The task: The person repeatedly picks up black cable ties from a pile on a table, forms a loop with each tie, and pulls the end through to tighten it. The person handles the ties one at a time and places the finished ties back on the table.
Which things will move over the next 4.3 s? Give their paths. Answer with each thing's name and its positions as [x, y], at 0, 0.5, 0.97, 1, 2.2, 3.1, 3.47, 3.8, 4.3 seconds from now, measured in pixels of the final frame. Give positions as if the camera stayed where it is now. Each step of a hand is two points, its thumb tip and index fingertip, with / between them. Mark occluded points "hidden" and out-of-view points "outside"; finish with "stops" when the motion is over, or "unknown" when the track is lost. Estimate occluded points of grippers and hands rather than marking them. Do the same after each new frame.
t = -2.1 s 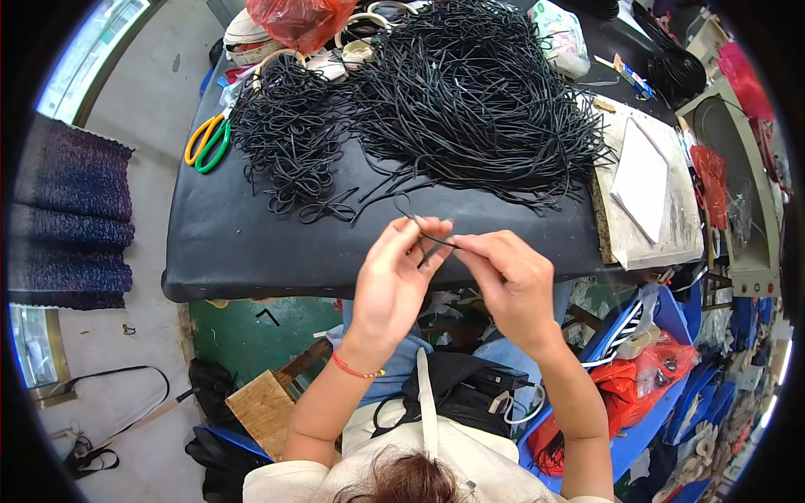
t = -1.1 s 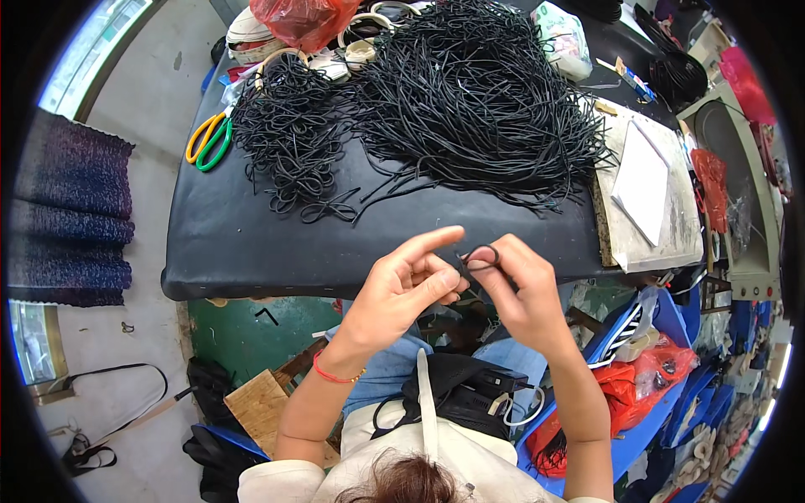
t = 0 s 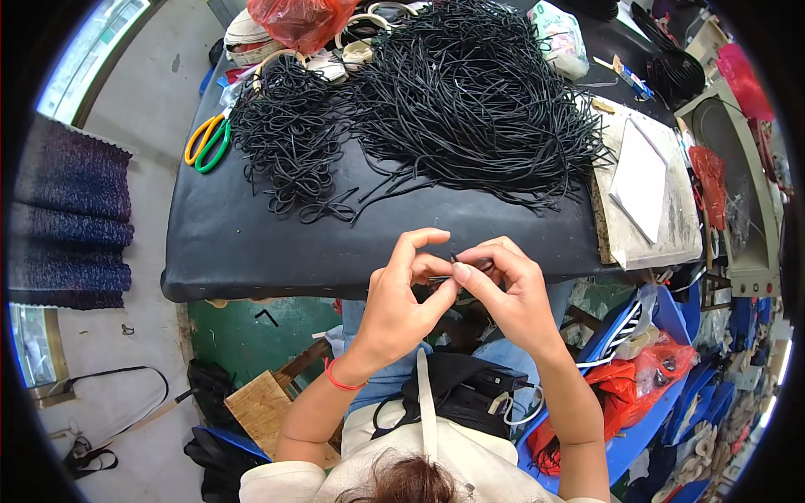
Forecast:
black cord tie: [458, 264] [472, 272] [484, 277] [485, 275] [469, 253] [480, 277] [476, 250] [483, 257] [474, 252]
left hand: [455, 282]/[442, 238] [472, 284]/[468, 273] [474, 293]/[476, 280] [474, 293]/[475, 279] [470, 255]/[486, 248] [477, 280]/[493, 283] [462, 252]/[469, 240] [472, 265]/[474, 255] [472, 262]/[474, 246]
right hand: [460, 274]/[464, 257] [480, 246]/[476, 260] [491, 230]/[491, 258] [491, 229]/[491, 256] [517, 245]/[511, 228] [485, 231]/[477, 257] [492, 267]/[488, 251] [495, 269]/[486, 264] [506, 258]/[492, 249]

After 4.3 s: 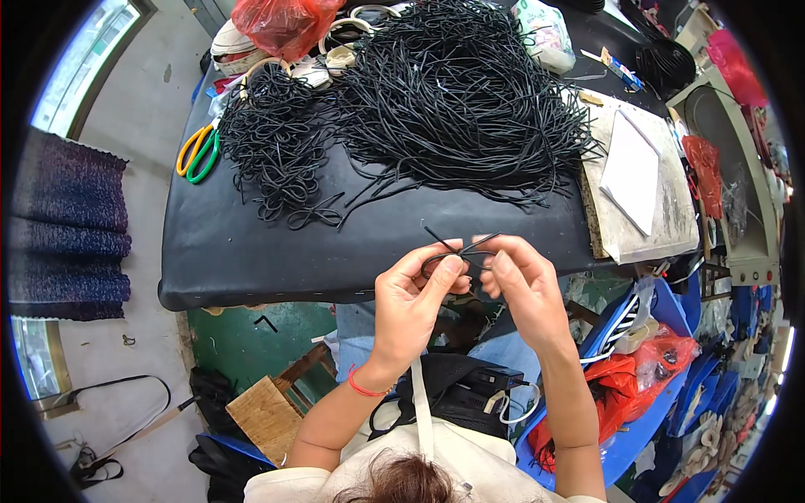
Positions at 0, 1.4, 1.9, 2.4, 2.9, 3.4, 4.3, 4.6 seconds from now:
black cord tie: [460, 253] [479, 271] [472, 251] [472, 258] [462, 266] hidden hidden hidden
black cord tie: hidden hidden hidden hidden hidden hidden [480, 225] [453, 244]
left hand: [458, 263]/[460, 246] [472, 272]/[483, 274] [464, 261]/[466, 251] [463, 264]/[466, 264] [456, 272]/[462, 269] [283, 201]/[263, 198] [439, 265]/[446, 243] [424, 262]/[434, 249]
right hand: [492, 257]/[478, 248] [489, 230]/[468, 252] [489, 255]/[481, 248] [485, 263]/[476, 263] [471, 258]/[476, 269] [439, 180]/[443, 176] [496, 218]/[506, 206] [477, 239]/[483, 225]

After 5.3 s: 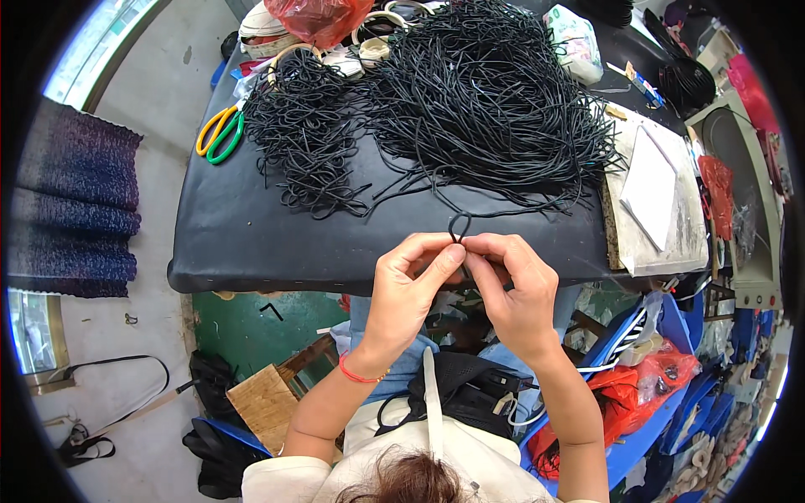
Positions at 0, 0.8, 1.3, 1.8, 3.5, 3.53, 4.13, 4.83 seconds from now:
black cord tie: [458, 238] [474, 262] [470, 255] [476, 256] [495, 278] [494, 275] [491, 261] [492, 275]
left hand: [449, 247]/[459, 237] [456, 264]/[461, 263] [461, 261]/[472, 248] [467, 266]/[463, 250] [487, 299]/[492, 292] [486, 293]/[490, 287] [486, 263]/[489, 269] [495, 270]/[506, 274]
right hand: [473, 260]/[473, 239] [511, 279]/[505, 265] [485, 291]/[477, 272] [481, 269]/[488, 273] [504, 236]/[505, 263] [503, 236]/[505, 262] [498, 274]/[492, 266] [504, 260]/[495, 248]

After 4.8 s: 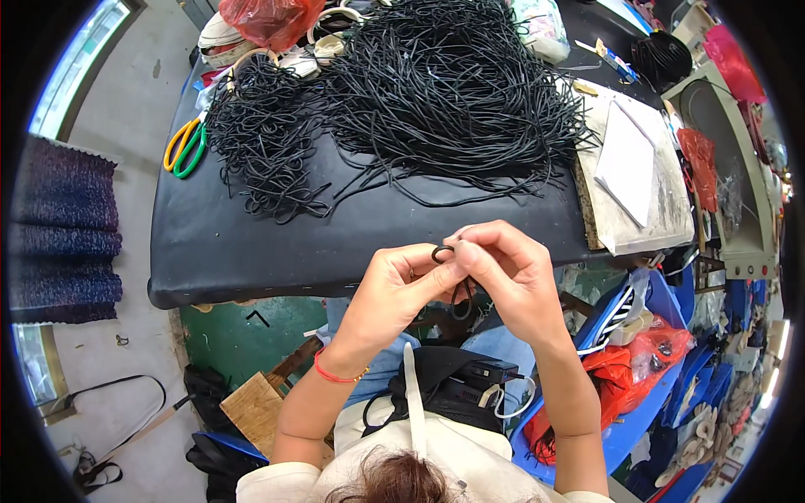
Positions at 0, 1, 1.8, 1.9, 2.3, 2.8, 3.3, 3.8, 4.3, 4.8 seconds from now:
black cord tie: [455, 267] [462, 247] [459, 258] [458, 258] hidden hidden hidden hidden hidden hidden
black cord tie: [445, 205] [445, 205] [445, 205] [445, 205] [445, 205] [424, 206] [442, 246] [434, 226] [409, 242] [442, 266]
left hand: [457, 261]/[471, 264] [450, 247]/[458, 244] [416, 238]/[447, 245] [433, 250]/[450, 247] [304, 200]/[297, 189] [390, 220]/[407, 193] [405, 264]/[415, 247] [434, 255]/[447, 247] [401, 226]/[418, 225] [431, 269]/[434, 266]
right hand: [466, 250]/[457, 238] [480, 240]/[470, 250] [522, 221]/[466, 248] [520, 223]/[465, 249] [468, 229]/[469, 214] [430, 221]/[434, 210] [474, 244]/[477, 230] [484, 218]/[489, 204] [468, 254]/[464, 238] [481, 278]/[471, 257]

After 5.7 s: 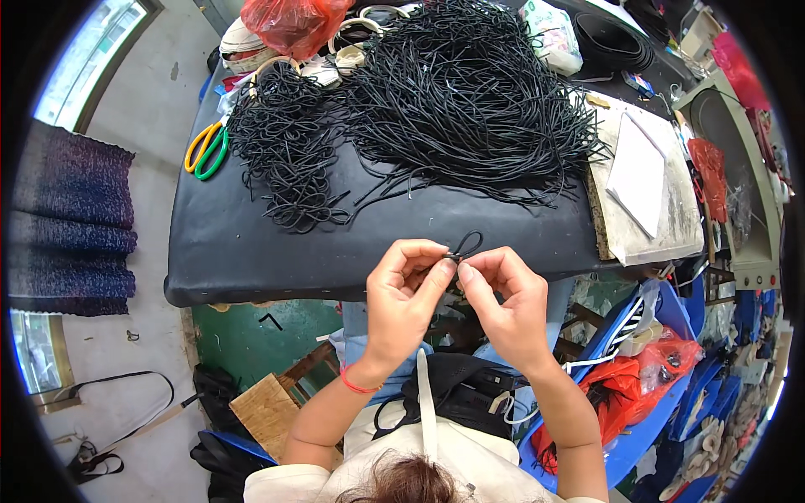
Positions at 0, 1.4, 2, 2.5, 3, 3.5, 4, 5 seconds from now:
black cord tie: [458, 255] [464, 284] [475, 287] [483, 281] [468, 270] [461, 253] [483, 285] [482, 258]
left hand: [449, 265]/[443, 250] [473, 297]/[466, 295] [475, 303]/[481, 294] [477, 298]/[478, 290] [464, 279]/[470, 278] [455, 248]/[472, 244] [477, 285]/[491, 285] [473, 266]/[475, 261]
right hand: [462, 272]/[467, 270] [474, 263]/[471, 264] [484, 251]/[485, 264] [488, 239]/[487, 268] [477, 278]/[472, 276] [512, 270]/[499, 269] [496, 256]/[485, 270] [493, 269]/[490, 259]

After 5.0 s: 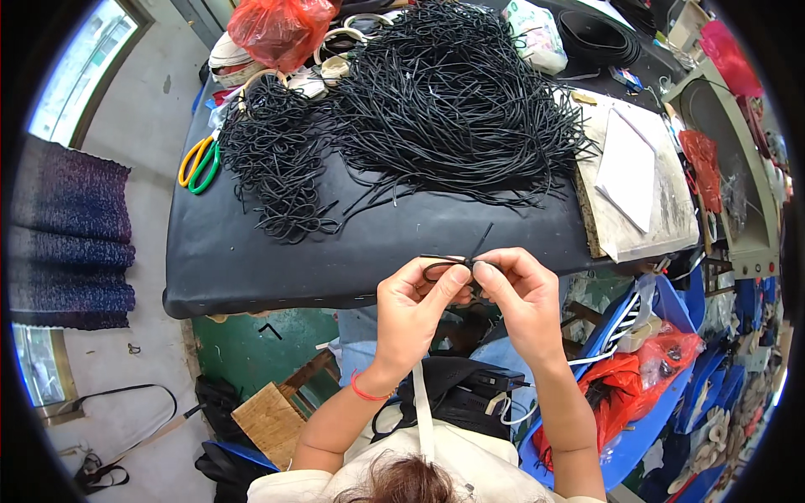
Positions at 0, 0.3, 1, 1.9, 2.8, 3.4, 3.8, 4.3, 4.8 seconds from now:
black cord tie: hidden hidden hidden hidden hidden [468, 233] [464, 227] [450, 243] [446, 247]
left hand: [461, 270]/[464, 265] [462, 272]/[465, 272] [452, 268]/[459, 261] [466, 277]/[467, 278] [288, 196]/[284, 193] [427, 244]/[441, 226] [454, 266]/[461, 262] [447, 254]/[454, 245] [440, 252]/[456, 256]
right hand: [481, 272]/[478, 262] [478, 275]/[474, 266] [489, 248]/[471, 252] [490, 265]/[483, 279] [477, 200]/[478, 192] [495, 248]/[497, 221] [501, 232]/[511, 221] [467, 254]/[466, 239] [480, 274]/[469, 254]

